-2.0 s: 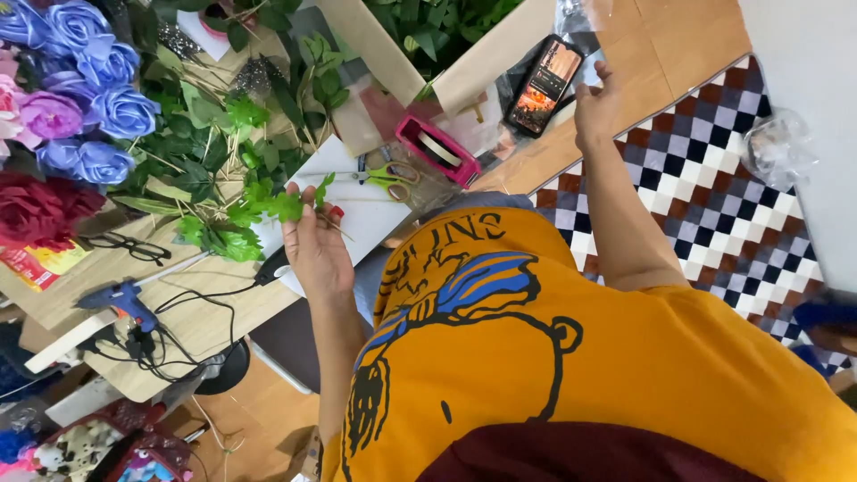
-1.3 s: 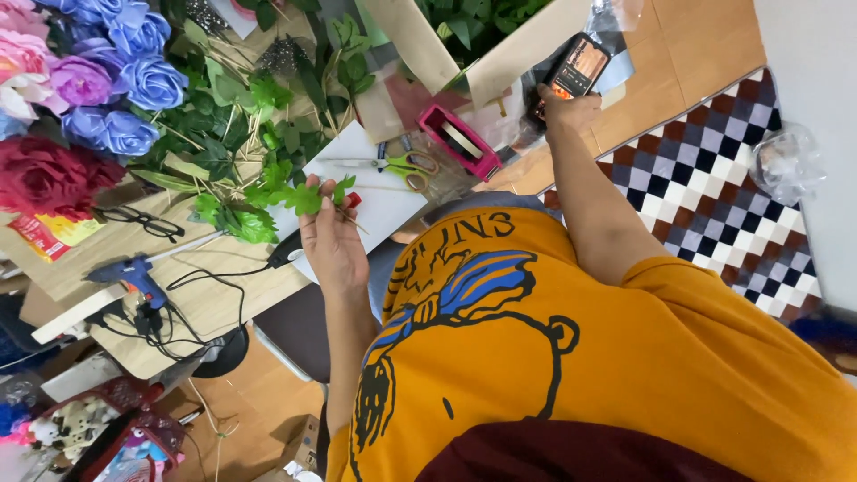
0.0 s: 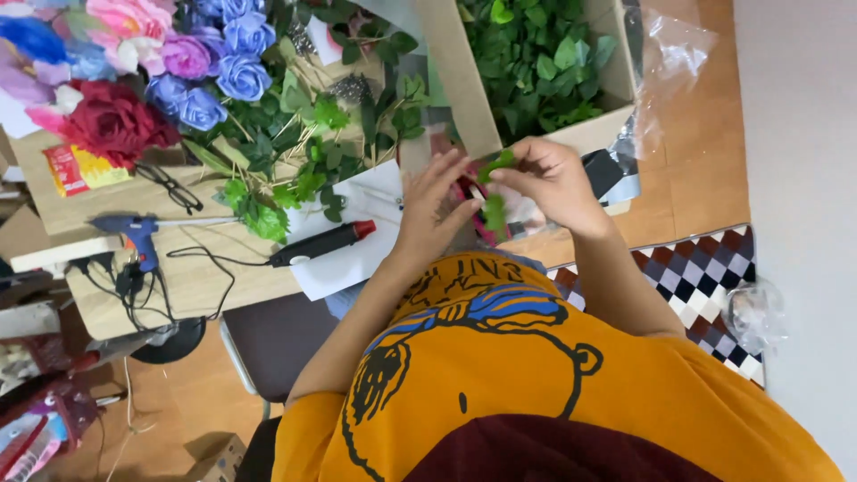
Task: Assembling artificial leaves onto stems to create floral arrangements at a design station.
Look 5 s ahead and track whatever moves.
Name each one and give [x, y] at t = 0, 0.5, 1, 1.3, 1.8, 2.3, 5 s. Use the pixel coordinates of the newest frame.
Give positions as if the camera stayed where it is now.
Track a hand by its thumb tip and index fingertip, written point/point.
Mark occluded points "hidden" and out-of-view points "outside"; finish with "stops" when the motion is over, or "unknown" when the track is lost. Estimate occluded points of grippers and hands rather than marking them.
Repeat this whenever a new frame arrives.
left hand: [480, 199]/[469, 157] [398, 194]/[396, 174] [358, 217]/[354, 199] [317, 225]/[306, 213] [284, 198]/[284, 186] [289, 186]/[293, 186] [348, 195]/[351, 182]

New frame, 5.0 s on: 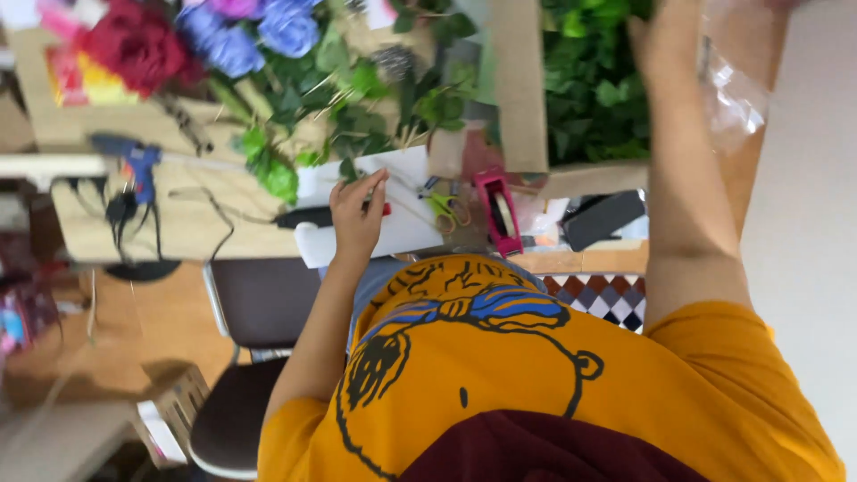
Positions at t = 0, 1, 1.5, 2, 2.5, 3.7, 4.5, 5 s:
light green lobed leaf pick: [366, 80] [366, 80] [317, 70] [315, 118] [319, 137] [331, 136] [340, 144] [391, 125]
grey-green oval leaf pick: hidden hidden hidden [342, 131] [349, 152] [357, 154] [367, 161] [406, 151]
left hand: [380, 187]/[386, 174] [345, 107]/[352, 96] [328, 112]/[325, 117] [353, 156]/[346, 164] [359, 170]/[354, 161] [367, 171]/[362, 166] [377, 179]/[362, 183] [406, 171]/[413, 159]
right hand: [634, 20]/outside [432, 163]/[428, 157] [389, 142]/[391, 130] [391, 124]/[395, 117] [730, 23]/[728, 37] [613, 133]/[608, 118] [613, 134]/[609, 118] [599, 120]/[604, 105]

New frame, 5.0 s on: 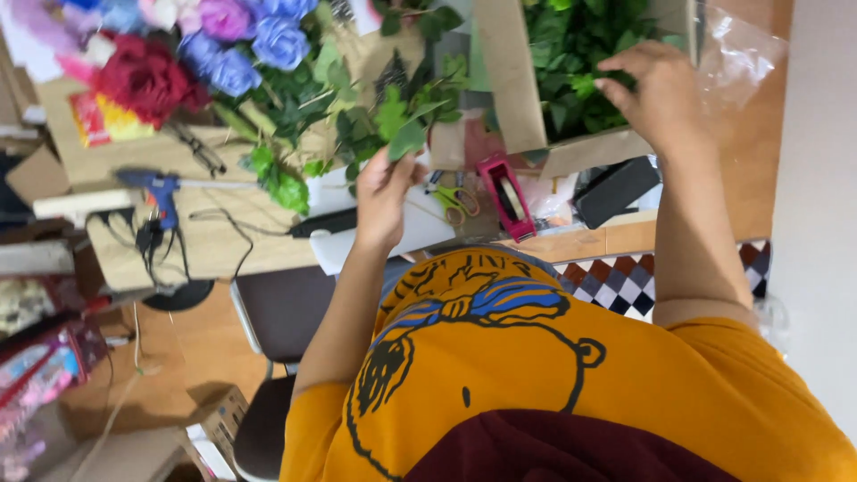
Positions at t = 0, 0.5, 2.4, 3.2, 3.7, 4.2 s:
light green lobed leaf pick: [391, 114] [388, 137] [386, 157] [418, 132] [431, 168] [394, 169]
grey-green oval leaf pick: [408, 138] [420, 153] hidden hidden hidden hidden
green oval leaf pick: hidden hidden hidden [440, 141] [496, 149] hidden
left hand: [410, 157]/[416, 145] [426, 177]/[417, 181] [409, 190]/[410, 181] [438, 200]/[441, 185] [438, 196]/[437, 186] [407, 199]/[409, 201]
right hand: [599, 82]/[602, 66] [429, 167]/[431, 115] unknown

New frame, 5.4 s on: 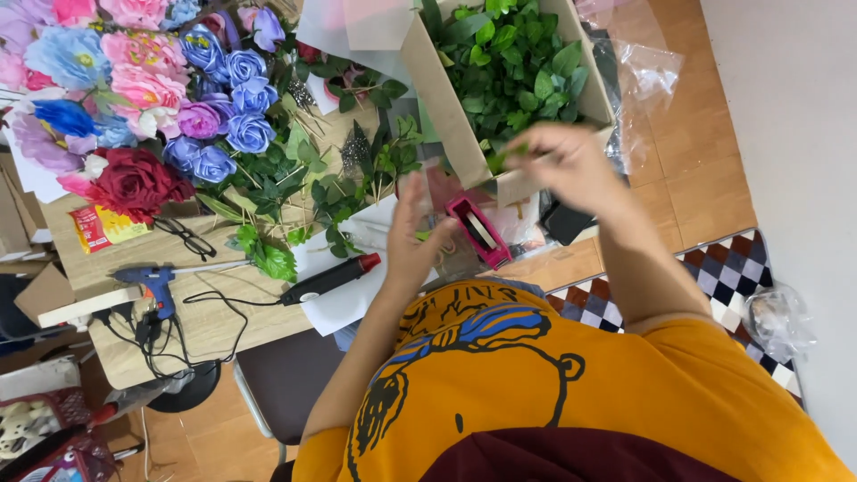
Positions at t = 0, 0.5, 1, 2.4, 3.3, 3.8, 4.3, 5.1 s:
dark green leaf pick: hidden hidden hidden [283, 180] [444, 207] hidden hidden hidden
dark green ivy leaf pick: hidden hidden hidden hidden hidden [338, 195] [342, 187] [475, 213]
left hand: [456, 220]/[418, 172] [378, 242]/[373, 223] [336, 255]/[335, 247] [284, 192]/[285, 187] [389, 232]/[384, 231] [368, 232]/[366, 230] [378, 221]/[375, 220] [447, 241]/[437, 225]
right hand: [505, 161]/[503, 156] outside unknown

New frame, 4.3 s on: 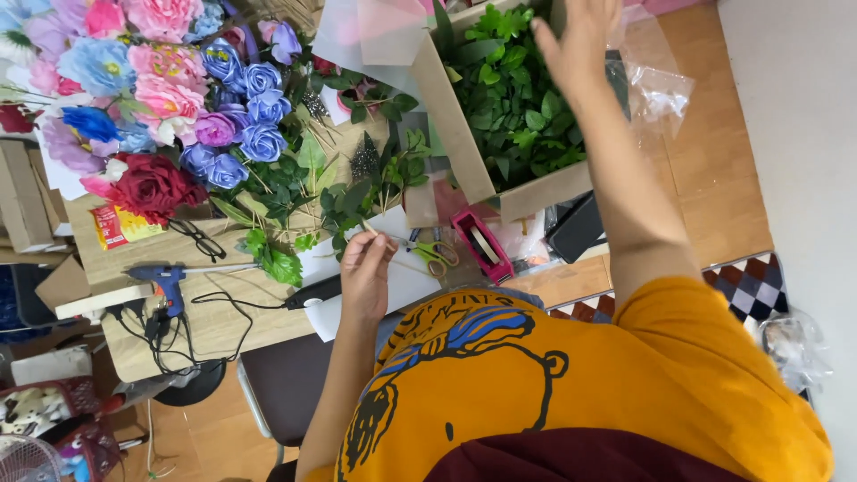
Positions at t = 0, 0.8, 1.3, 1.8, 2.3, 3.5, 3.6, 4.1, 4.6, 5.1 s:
dark green ivy leaf pick: [348, 204] [475, 236] hidden hidden hidden hidden hidden hidden hidden hidden
long pointed leaf sprig: hidden hidden hidden hidden hidden [310, 232] [316, 237] [352, 205] [356, 208] [391, 238]
left hand: [381, 237]/[379, 236] [447, 261]/[438, 245] [391, 274]/[362, 244] [372, 273]/[356, 252] [320, 235]/[315, 224] [305, 247]/[302, 240] [308, 251]/[302, 245] [377, 254]/[375, 247] [377, 257]/[381, 250] [372, 262]/[370, 256]
right hand: [533, 23]/outside [463, 253]/[461, 197] unknown

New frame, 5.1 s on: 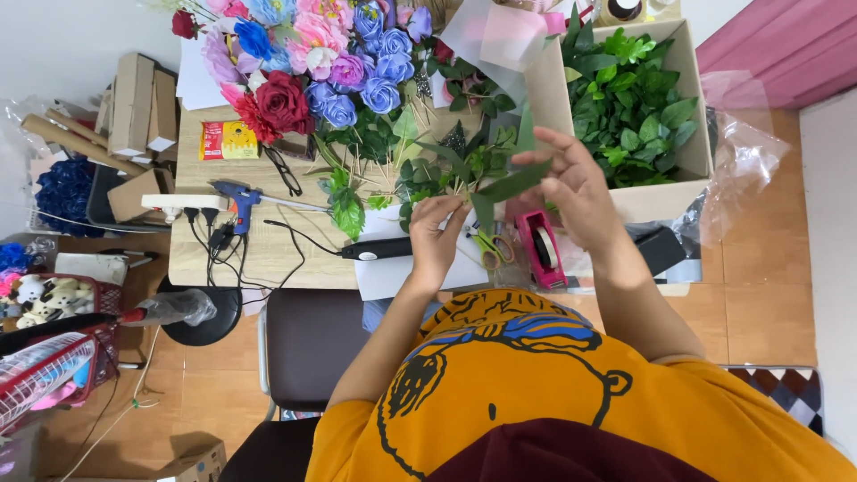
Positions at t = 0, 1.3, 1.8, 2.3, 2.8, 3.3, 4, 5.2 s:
long pointed leaf sprig: [498, 181] [687, 134] [686, 155] [671, 149] stops
bright green broad leaf pick: [347, 213] [347, 213] [347, 213] [347, 213] hidden hidden [393, 208] [596, 151]
olive green leaf sprig: [328, 154] [328, 154] [328, 154] hidden hidden hidden [393, 170] [437, 201]
left hand: [466, 205]/[467, 198] [480, 219]/[469, 189] [483, 218]/[475, 191] [430, 220]/[423, 204] [359, 168]/[339, 163] [336, 163]/[325, 162] [381, 154]/[379, 152] [425, 171]/[429, 177]
right hand: [542, 187]/[535, 136] [711, 131]/[736, 108] [703, 165]/[717, 160] [668, 146]/[700, 113] [556, 162]/[561, 145] [548, 170]/[553, 155] [461, 186]/[454, 174] [610, 162]/[606, 132]

